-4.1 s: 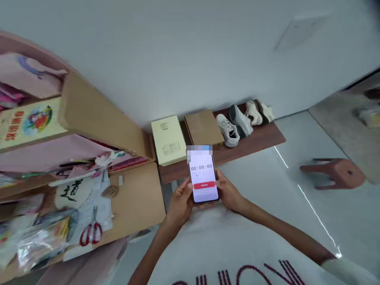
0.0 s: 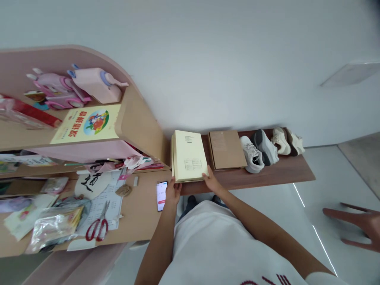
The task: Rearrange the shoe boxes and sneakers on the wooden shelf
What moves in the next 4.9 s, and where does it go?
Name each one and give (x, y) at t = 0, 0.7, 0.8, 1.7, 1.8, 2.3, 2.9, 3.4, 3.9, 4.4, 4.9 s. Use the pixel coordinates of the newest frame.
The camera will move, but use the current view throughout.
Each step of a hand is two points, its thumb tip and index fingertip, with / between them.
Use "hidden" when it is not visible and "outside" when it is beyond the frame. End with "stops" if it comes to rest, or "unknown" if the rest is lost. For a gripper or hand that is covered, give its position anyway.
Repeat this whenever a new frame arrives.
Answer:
left hand: (174, 178)/(174, 178) (183, 177)/(179, 175) (187, 179)/(182, 175) unknown
right hand: (201, 173)/(204, 166) (193, 177)/(197, 168) (196, 176)/(199, 169) (204, 177)/(202, 170) (205, 175)/(202, 171) (204, 173)/(205, 167) (203, 170)/(202, 169) (227, 171)/(225, 171) (239, 162)/(244, 159) (241, 164)/(241, 160) (240, 164)/(237, 162)

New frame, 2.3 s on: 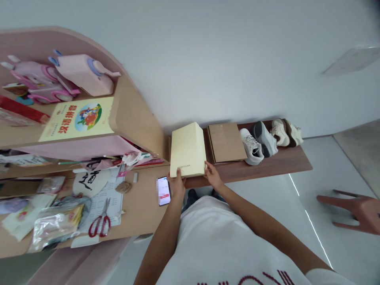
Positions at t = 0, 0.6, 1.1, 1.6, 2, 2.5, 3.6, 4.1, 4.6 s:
left hand: (178, 168)/(172, 170) (186, 169)/(177, 169) (195, 171)/(184, 166) (220, 161)/(213, 157) (228, 163)/(223, 155) (218, 157)/(213, 154) (217, 160)/(219, 159) unknown
right hand: (204, 167)/(205, 161) (203, 163)/(202, 163) (227, 164)/(224, 164) (238, 155)/(244, 152) (241, 156)/(241, 153) (240, 157)/(237, 154) (239, 156)/(236, 149) (249, 155)/(247, 149) (244, 156)/(240, 153)

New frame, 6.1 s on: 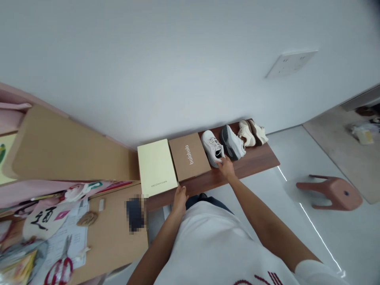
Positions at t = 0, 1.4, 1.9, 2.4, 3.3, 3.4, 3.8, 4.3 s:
white sneaker with gray sole: (233, 142) (231, 142) (227, 144) (227, 144) stops
cream sneaker with brown sole: (246, 134) (246, 134) (246, 134) (246, 131) (237, 139) stops
cream sneaker with brown sole: (258, 132) (258, 132) (258, 132) (258, 132) (258, 132) (258, 132) (257, 131) (249, 135)

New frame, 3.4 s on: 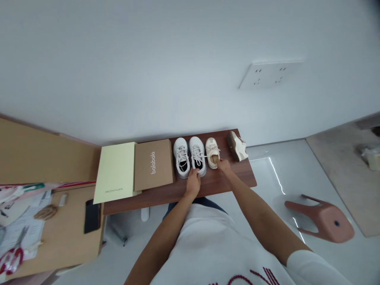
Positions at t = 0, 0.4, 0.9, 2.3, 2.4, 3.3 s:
pale yellow shoe box: (116, 171) (116, 171) (116, 171) (117, 173) (117, 173) (102, 189)
cream sneaker with brown sole: (238, 146) (238, 146) (227, 149) (219, 156) stops
left hand: (199, 176)/(201, 170) (198, 175)/(199, 168) (198, 175)/(200, 170) (100, 193)/(101, 191) (101, 192)/(104, 191) unknown
right hand: (216, 159)/(215, 162) (242, 154)/(244, 152) (229, 163)/(227, 160) (126, 201)/(128, 199) (123, 202)/(128, 195) (103, 219)/(115, 198)

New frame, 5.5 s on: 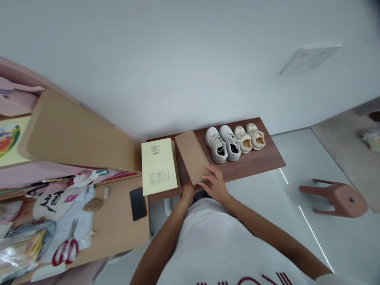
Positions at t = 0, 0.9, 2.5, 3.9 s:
white sneaker with gray sole: (216, 145) (216, 145) (220, 153) (223, 155)
white sneaker with gray sole: (230, 142) (230, 142) hidden (239, 144)
cream sneaker with brown sole: (256, 136) (256, 136) (256, 136) (270, 142)
left hand: (193, 177)/(195, 174) (189, 176)/(182, 169) (222, 168)/(220, 166) (245, 162)/(248, 155)

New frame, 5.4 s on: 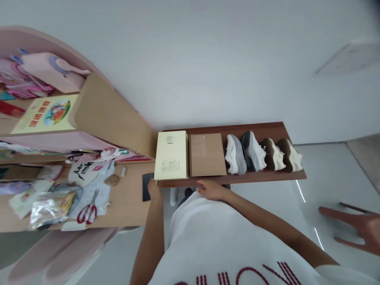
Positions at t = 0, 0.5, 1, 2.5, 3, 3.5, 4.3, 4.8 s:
pale yellow shoe box: (172, 155) (172, 155) (173, 156) (169, 158) (166, 157) (164, 155) (168, 155) (174, 155)

